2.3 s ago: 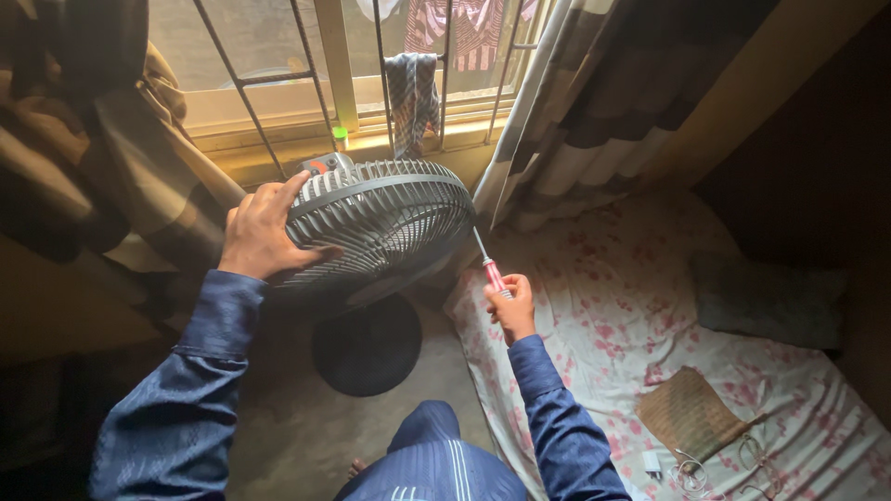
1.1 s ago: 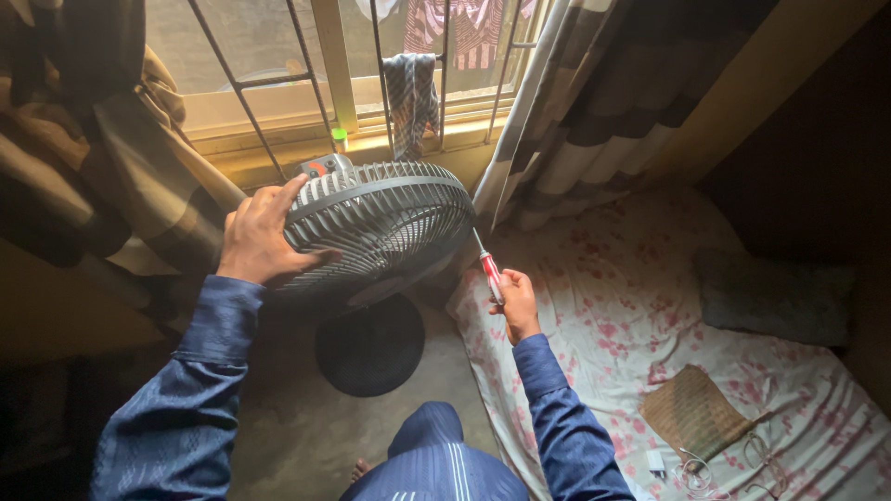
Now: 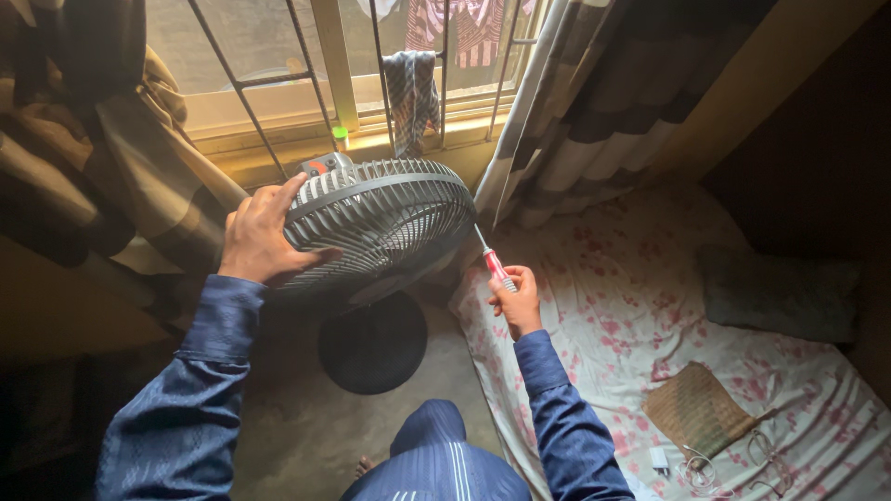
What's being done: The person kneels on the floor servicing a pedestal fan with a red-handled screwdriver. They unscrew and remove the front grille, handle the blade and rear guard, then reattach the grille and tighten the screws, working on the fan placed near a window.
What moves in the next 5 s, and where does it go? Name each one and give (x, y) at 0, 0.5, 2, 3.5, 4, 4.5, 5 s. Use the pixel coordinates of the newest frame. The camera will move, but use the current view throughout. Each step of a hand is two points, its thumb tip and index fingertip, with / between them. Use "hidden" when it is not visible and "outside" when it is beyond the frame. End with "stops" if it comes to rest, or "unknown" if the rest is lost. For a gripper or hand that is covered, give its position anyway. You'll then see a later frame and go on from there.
red-handled screwdriver: (491, 257) (500, 280) (337, 369) (328, 354) (326, 356) stops
left hand: (338, 256)/(302, 176) (335, 257)/(303, 174) (356, 229)/(304, 152) (363, 230)/(311, 153) (360, 231)/(309, 154) stops
right hand: (497, 279)/(504, 270) (511, 304)/(508, 298) (348, 394)/(343, 384) (327, 375)/(337, 363) (325, 368)/(332, 376) (322, 370)/(336, 368) (327, 371)/(324, 366)

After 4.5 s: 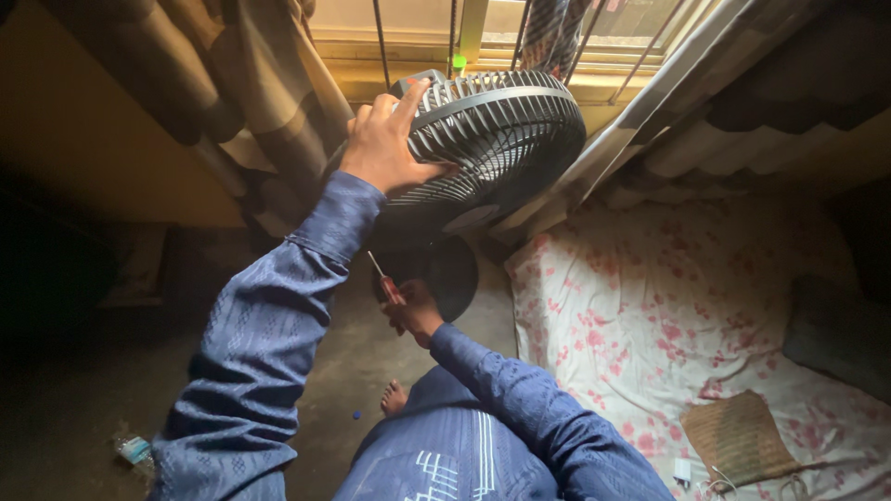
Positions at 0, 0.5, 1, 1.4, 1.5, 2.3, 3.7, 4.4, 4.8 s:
red-handled screwdriver: (386, 283) (380, 284) (380, 279) (379, 280) (380, 280) (380, 283) (390, 296) (449, 290) (435, 278)
left hand: (453, 174)/(423, 81) (450, 175)/(418, 80) (449, 175)/(417, 80) (450, 175)/(419, 79) (450, 175)/(419, 79) (447, 177)/(417, 81) (444, 174)/(415, 77) (408, 163)/(394, 66) (407, 169)/(393, 71)
right hand: (380, 295)/(392, 296) (383, 297)/(381, 291) (380, 289)/(376, 290) (383, 284)/(377, 289) (376, 286)/(377, 295) (380, 292)/(375, 291) (397, 312)/(390, 303) (445, 289)/(440, 291) (429, 275)/(426, 286)

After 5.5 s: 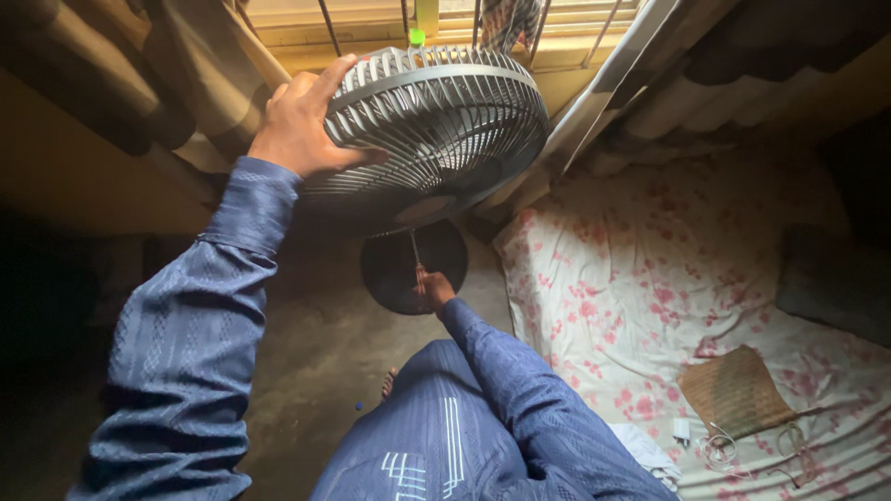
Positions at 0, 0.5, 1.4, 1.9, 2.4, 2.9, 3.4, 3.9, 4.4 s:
left hand: (379, 160)/(352, 56) (384, 158)/(356, 57) (393, 163)/(367, 61) stops
right hand: (411, 262)/(407, 271) (410, 260)/(412, 258) (415, 254)/(420, 266) (415, 253)/(414, 273) (415, 261)/(426, 260) (412, 259)/(423, 265) (416, 253)/(416, 278) stops

